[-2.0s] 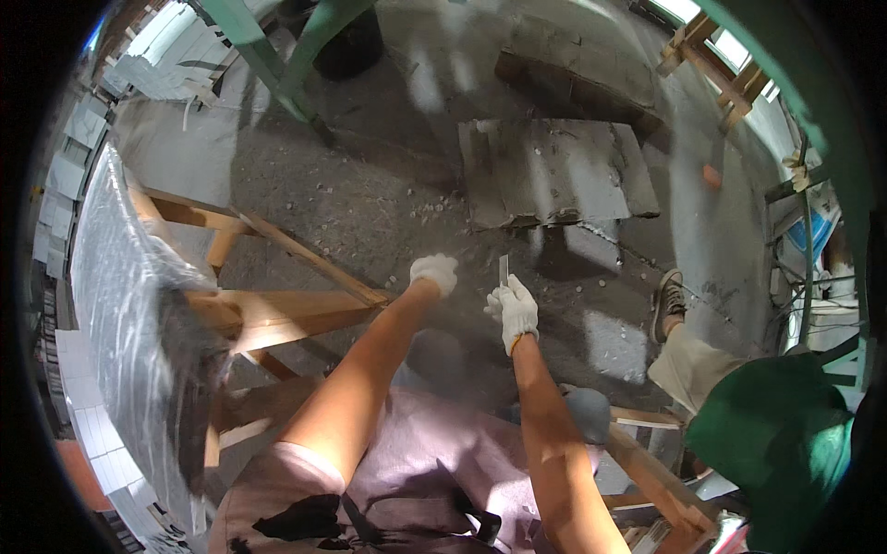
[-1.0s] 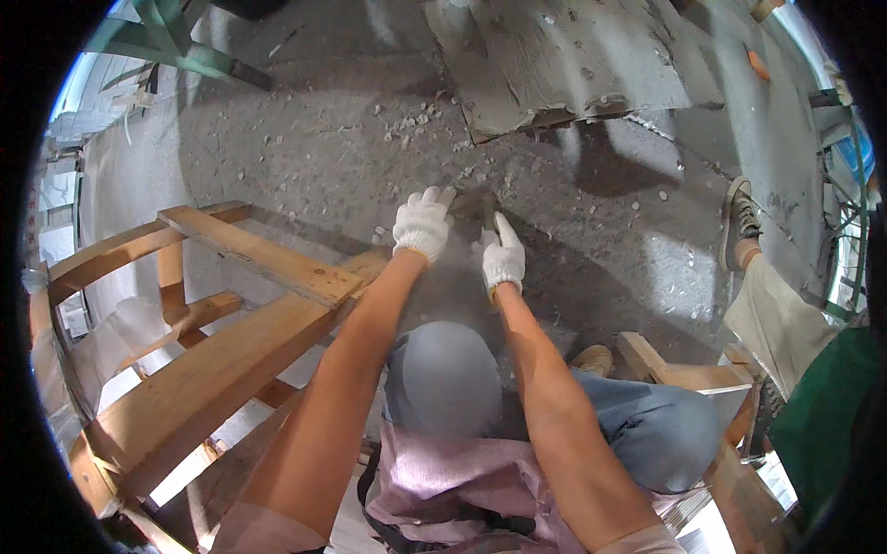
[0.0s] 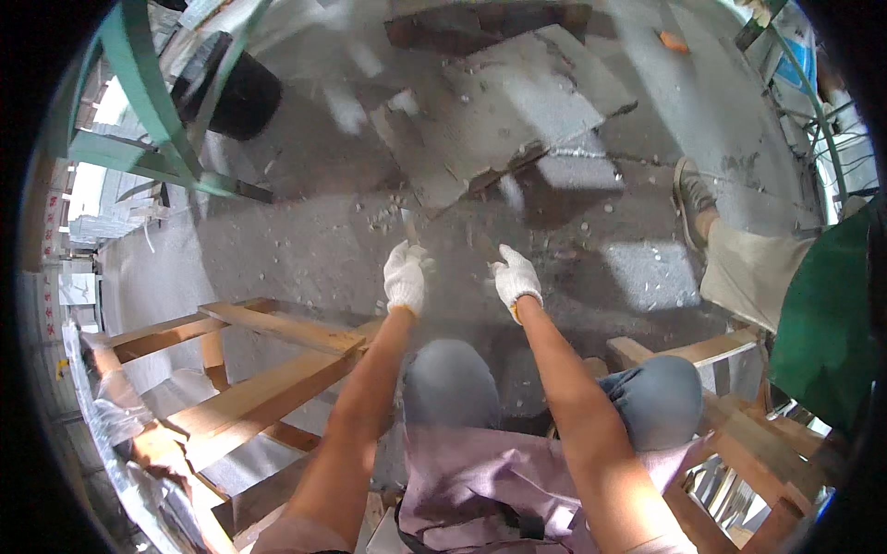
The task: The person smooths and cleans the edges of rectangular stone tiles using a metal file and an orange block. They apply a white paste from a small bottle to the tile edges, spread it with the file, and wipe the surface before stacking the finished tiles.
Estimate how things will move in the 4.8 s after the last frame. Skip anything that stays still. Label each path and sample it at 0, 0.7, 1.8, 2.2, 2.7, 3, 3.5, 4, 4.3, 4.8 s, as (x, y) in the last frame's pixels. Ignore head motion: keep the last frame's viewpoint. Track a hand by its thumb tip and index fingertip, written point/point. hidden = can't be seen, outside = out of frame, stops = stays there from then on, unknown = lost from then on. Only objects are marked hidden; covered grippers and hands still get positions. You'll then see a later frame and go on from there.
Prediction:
long flat metal file blade: (488, 249) (501, 194) (517, 195) (536, 436) hidden hidden hidden hidden hidden hidden
left hand: (419, 248)/(418, 243) (355, 498)/(340, 474) outside/(277, 541) outside/(299, 543) outside unknown
right hand: (497, 265)/(504, 249) (535, 214)/(517, 183) (526, 258)/(514, 224) (566, 471)/(555, 407) unknown

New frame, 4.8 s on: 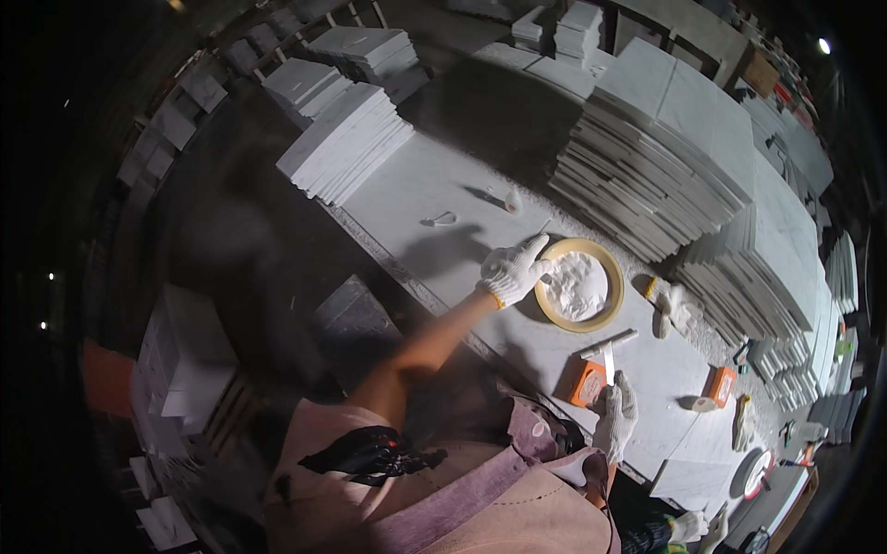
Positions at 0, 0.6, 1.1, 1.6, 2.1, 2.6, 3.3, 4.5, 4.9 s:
long flat metal file blade: (608, 364) (615, 382) (616, 364) (621, 358) (622, 313) (639, 323) (608, 294) (542, 391) (534, 396)
rectangular white marble tile: (330, 127) (330, 127) (330, 127) (330, 127) (335, 121) (334, 126) (337, 120) (446, 250) (477, 253)
left hand: (545, 263)/(539, 242) (338, 172)/(318, 145) (438, 223)/(449, 205) (319, 165)/(298, 141) (322, 167)/(296, 142) (337, 123)/(321, 112) (323, 166)/(305, 137) (396, 275)/(413, 234) (451, 295)/(454, 247)
right hand: (614, 389)/(616, 375) (619, 404)/(621, 393) (622, 389)/(625, 377) (626, 381)/(631, 368) (633, 335)/(635, 322) (644, 342)/(653, 335) (604, 313)/(612, 308) (529, 410)/(542, 403) (519, 412)/(533, 408)

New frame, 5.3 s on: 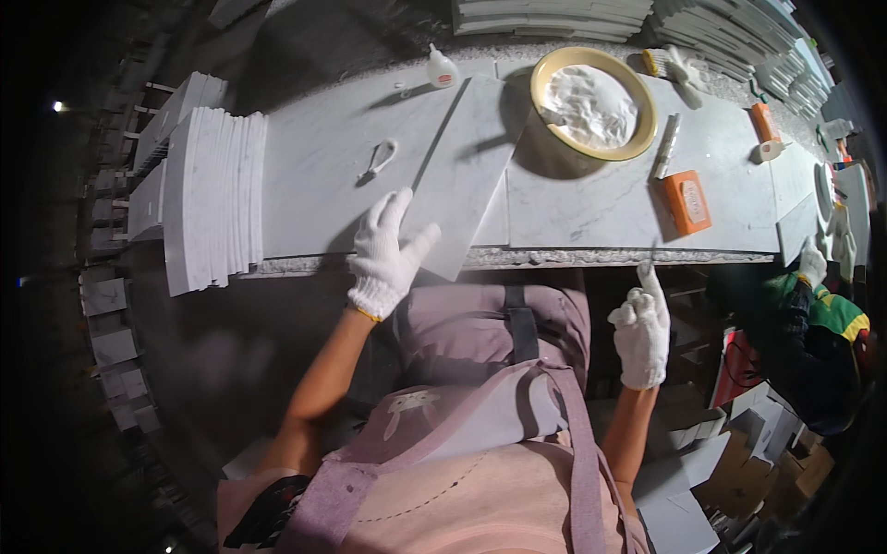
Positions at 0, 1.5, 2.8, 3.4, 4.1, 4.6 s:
long flat metal file blade: (651, 256) (618, 283) (588, 139) (592, 150) (525, 237) (501, 211)
small plastic glue bottle with red label: (441, 69) (429, 67) (431, 209) (395, 197) stops
left hand: (437, 236)/(405, 191) (441, 71)/(424, 60) (435, 216)/(431, 198) (415, 206)/(397, 192) (421, 201)/(388, 182) (419, 197)/(385, 180)
right hand: (641, 295)/(641, 266) (629, 308)/(631, 287) (607, 146)/(607, 138) (617, 160)/(616, 152) (546, 249)/(547, 236) (524, 230)/(527, 208)

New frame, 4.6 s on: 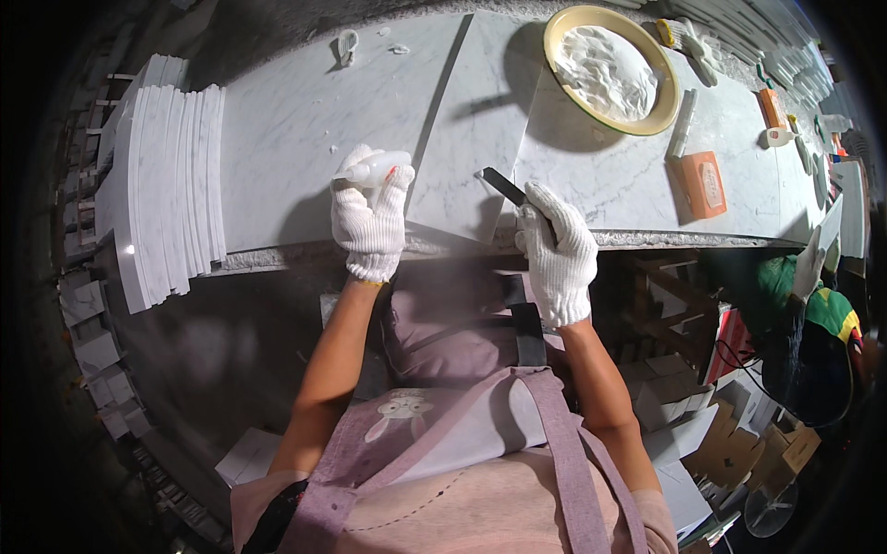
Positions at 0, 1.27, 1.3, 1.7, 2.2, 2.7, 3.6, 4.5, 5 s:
long flat metal file blade: (504, 187) (478, 176) (477, 176) (474, 160) (561, 187) stops
small plastic glue bottle with red label: (377, 169) (388, 162) (388, 162) (387, 160) (373, 165) (404, 182) (404, 177) (427, 178) (428, 177)
left hand: (405, 172)/(363, 153) (410, 166)/(376, 150) (411, 166)/(376, 150) (413, 164)/(370, 144) (391, 170)/(379, 146) (399, 185)/(402, 147) (403, 183)/(396, 144) (393, 188)/(417, 156) (392, 188)/(418, 157)
right hand: (532, 210)/(536, 185) (515, 205)/(495, 181) (515, 203)/(495, 179) (515, 184)/(495, 157) (579, 213)/(580, 184) (580, 217)/(579, 194) stops

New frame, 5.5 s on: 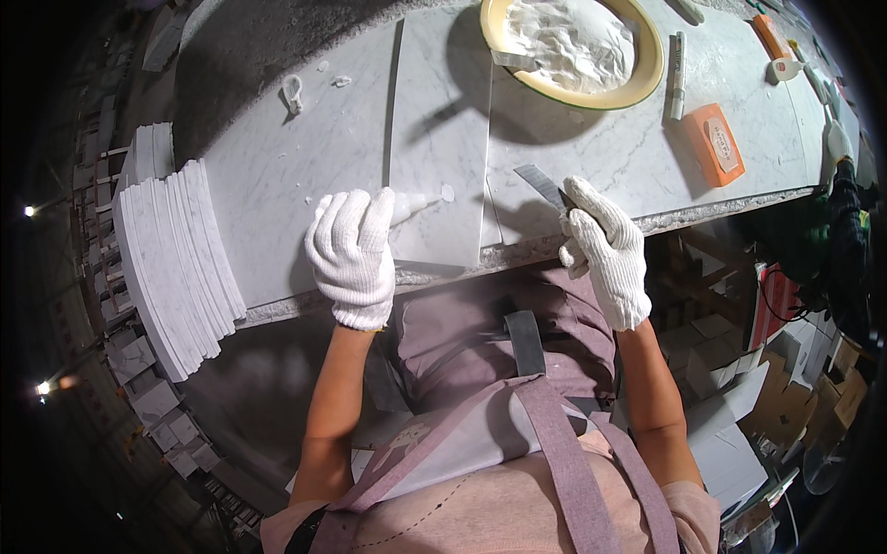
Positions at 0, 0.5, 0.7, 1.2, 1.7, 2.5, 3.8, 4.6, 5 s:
long flat metal file blade: (542, 187) (543, 187) (543, 187) (542, 187) (541, 187) hidden (586, 80) (537, 180) (499, 194)
small plastic glue bottle with red label: (403, 206) (405, 206) (405, 206) (406, 207) (407, 207) (407, 207) (316, 150) stops
left hand: (375, 217)/(390, 192) (374, 218)/(391, 192) (374, 219)/(390, 192) (374, 220)/(392, 193) (376, 220)/(393, 195) (376, 220)/(394, 195) (333, 150)/(303, 147) (348, 205)/(300, 197) (421, 217)/(399, 197)

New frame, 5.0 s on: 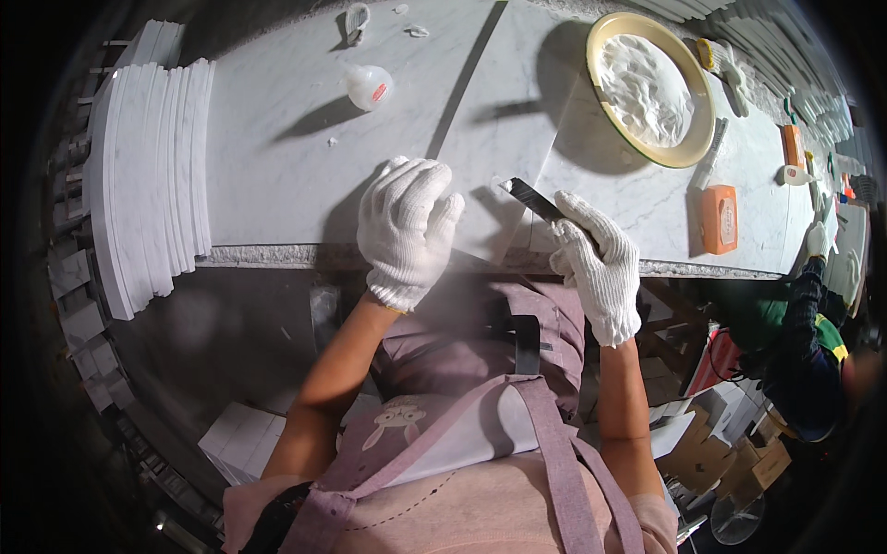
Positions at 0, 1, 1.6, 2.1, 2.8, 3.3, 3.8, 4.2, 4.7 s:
long flat metal file blade: (535, 201) (586, 197) (607, 212) (609, 211) (612, 205) (519, 171) (493, 162) (490, 158) (473, 198)
left hand: (454, 199)/(445, 171) (491, 228)/(481, 160) (493, 238)/(486, 160) (487, 245)/(479, 169) (511, 262)/(525, 199) (522, 331)/(530, 316) (458, 265)/(470, 241) (459, 257)/(469, 241) (464, 258)/(469, 241)
right hand: (561, 225)/(561, 198) (602, 230)/(609, 204) (628, 241)/(628, 219) (631, 240)/(632, 218) (630, 240)/(630, 216) (559, 207)/(552, 170) (533, 207)/(512, 164) (533, 200)/(515, 163) (523, 220)/(495, 189)

